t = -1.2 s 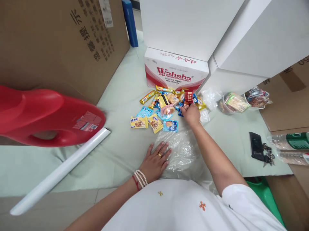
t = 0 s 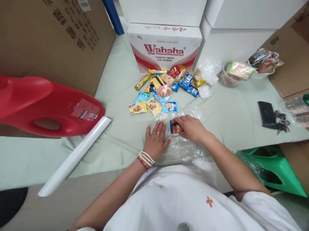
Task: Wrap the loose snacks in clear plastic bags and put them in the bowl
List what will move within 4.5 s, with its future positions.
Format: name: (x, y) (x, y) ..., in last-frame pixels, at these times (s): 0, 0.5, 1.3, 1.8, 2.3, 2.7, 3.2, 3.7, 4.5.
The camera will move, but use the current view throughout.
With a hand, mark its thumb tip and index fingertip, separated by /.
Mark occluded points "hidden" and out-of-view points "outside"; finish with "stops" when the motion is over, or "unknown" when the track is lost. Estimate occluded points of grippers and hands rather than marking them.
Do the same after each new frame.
clear plastic wrap sheet: (182, 138) (182, 138) (175, 127) (181, 126) (184, 127) (174, 127) (178, 130) (189, 132) (186, 124)
brown and blue snack packet pair: (176, 127) (182, 130) (182, 130) (184, 132) (185, 132) (176, 128) (176, 131) (187, 131) (186, 123)
left hand: (169, 137)/(166, 124) (164, 154)/(169, 141) (148, 118)/(147, 116) (183, 135)/(186, 129) (184, 134)/(186, 130) (156, 123)/(160, 120) (169, 130)/(163, 133) (184, 131)/(185, 125) (190, 144)/(191, 127)
right hand: (182, 132)/(175, 122) (188, 148)/(183, 133) (185, 121)/(183, 124) (190, 124)/(188, 127) (191, 120)/(188, 121) (178, 138)/(169, 137) (186, 140)/(175, 141) (196, 134)/(199, 126) (190, 129)/(187, 127)

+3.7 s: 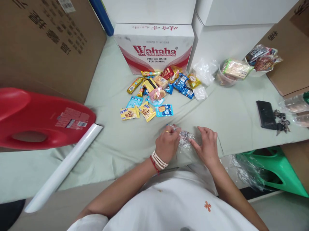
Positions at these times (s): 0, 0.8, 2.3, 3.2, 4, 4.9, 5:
clear plastic wrap sheet: (183, 138) (179, 130) (240, 58) (243, 61) stops
brown and blue snack packet pair: (182, 137) (179, 130) (240, 58) (243, 61) stops
clear plastic wrap sheet: (200, 93) (200, 93) (200, 93) (183, 130) (186, 140) (170, 134) (169, 134)
left hand: (178, 136)/(180, 129) (184, 151)/(185, 134) (144, 159)/(148, 153) (176, 133)/(177, 135) (172, 136)/(170, 138) (160, 133)/(159, 138) (156, 136)/(153, 139)
right hand: (191, 139)/(194, 130) (184, 135)/(181, 132) (252, 48)/(248, 48) (184, 134)/(187, 133) (212, 128)/(212, 129) (176, 137)/(176, 137) (181, 138)/(181, 138)

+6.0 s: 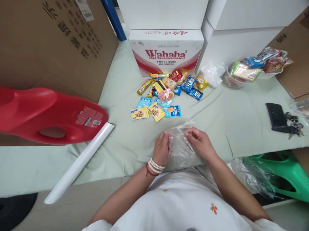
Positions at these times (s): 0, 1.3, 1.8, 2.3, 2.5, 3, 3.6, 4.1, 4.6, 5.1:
clear plastic wrap sheet: (180, 145) (175, 136) (182, 136) (179, 135) (178, 130) (189, 133) (186, 136) stops
pink cookie packet: (166, 95) (166, 95) (166, 95) (166, 95) (166, 95) (166, 95) (166, 97) (179, 133) (182, 133) (182, 133)
left hand: (167, 130)/(173, 137) (162, 126)/(168, 125) (161, 124)/(165, 134) (163, 132)/(173, 131) (152, 125)/(158, 126) (167, 135)/(171, 127) (169, 144)/(171, 133) stops
right hand: (185, 134)/(185, 135) (181, 137)/(180, 139) (204, 135)/(202, 132) (183, 122)/(182, 121) (194, 116)/(195, 119) (208, 124)/(208, 128) (166, 97)/(164, 92) (178, 142)/(177, 135) (180, 75)/(185, 69) (180, 85)/(178, 85)

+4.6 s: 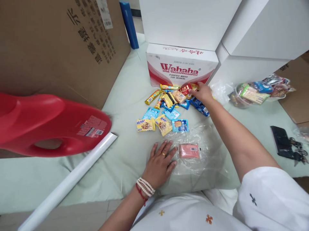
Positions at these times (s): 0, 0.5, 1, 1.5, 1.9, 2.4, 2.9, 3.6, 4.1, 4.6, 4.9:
red snack packet: (186, 89) hidden hidden hidden hidden hidden hidden hidden (204, 131) (207, 161) (207, 161)
white snack packet: hidden hidden (195, 96) (193, 98) (190, 104) (190, 104) (194, 105) (210, 131) stops
left hand: (174, 161)/(177, 149) (174, 161)/(177, 149) (174, 161)/(177, 149) (174, 162)/(177, 149) (174, 163)/(178, 150) (174, 163)/(177, 150) (173, 161)/(175, 147) (173, 164)/(177, 149) (173, 162)/(176, 147) (167, 181)/(177, 177) (167, 168)/(169, 169)
right hand: (191, 90)/(195, 85) (191, 101)/(188, 100) (197, 97)/(200, 92) (193, 99)/(194, 94) (180, 119)/(180, 115) (183, 123)/(184, 123) (194, 104)/(197, 101) (195, 113)/(189, 107) (204, 124)/(200, 120) (202, 177)/(199, 173) (212, 175)/(206, 175)

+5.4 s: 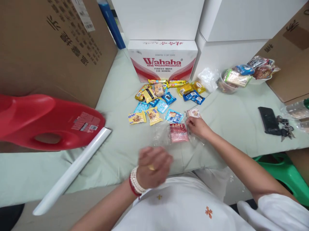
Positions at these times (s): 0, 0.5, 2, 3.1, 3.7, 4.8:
clear plastic wrap sheet: (177, 133) (184, 134) (185, 134) (179, 142) (183, 137) (183, 142)
red snack packet: (178, 130) (178, 130) (173, 135) (177, 143) (183, 138) (184, 141)
left hand: (166, 159)/(173, 157) (175, 128)/(177, 128) (178, 131)/(177, 134) (164, 148)/(162, 149) (176, 140)/(177, 141) (178, 145)/(176, 140)
right hand: (189, 123)/(187, 125) (189, 125)/(189, 127) (182, 121)/(182, 124) (184, 147)/(178, 143) (193, 130)/(188, 123) (196, 138)/(193, 128)

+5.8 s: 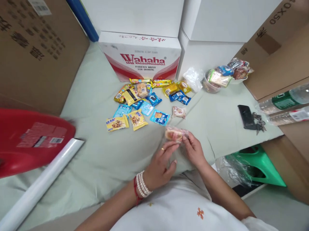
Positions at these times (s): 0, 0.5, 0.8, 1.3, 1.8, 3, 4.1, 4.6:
clear plastic wrap sheet: (175, 134) (228, 50) (212, 71) (206, 67) hidden (221, 69) stops
pink cookie packet: (175, 134) (228, 50) (212, 71) (206, 67) hidden (221, 69) stops
red snack packet: (175, 135) (230, 52) hidden hidden hidden (222, 69) stops
clear plastic wrap sheet: hidden hidden hidden hidden (200, 80) (171, 147) (173, 129) (174, 138)
left hand: (170, 159)/(177, 147) (130, 168)/(134, 162) (129, 167)/(134, 163) (129, 167)/(133, 162) (129, 168)/(133, 163) (165, 145)/(166, 147) (156, 136)/(151, 138) (151, 131)/(152, 134)
right hand: (185, 135)/(181, 131) (238, 45)/(237, 43) (207, 61)/(220, 66) (208, 64)/(215, 64) (204, 77)/(203, 75) (172, 160)/(174, 162) (204, 131)/(205, 126) (182, 129)/(183, 135)

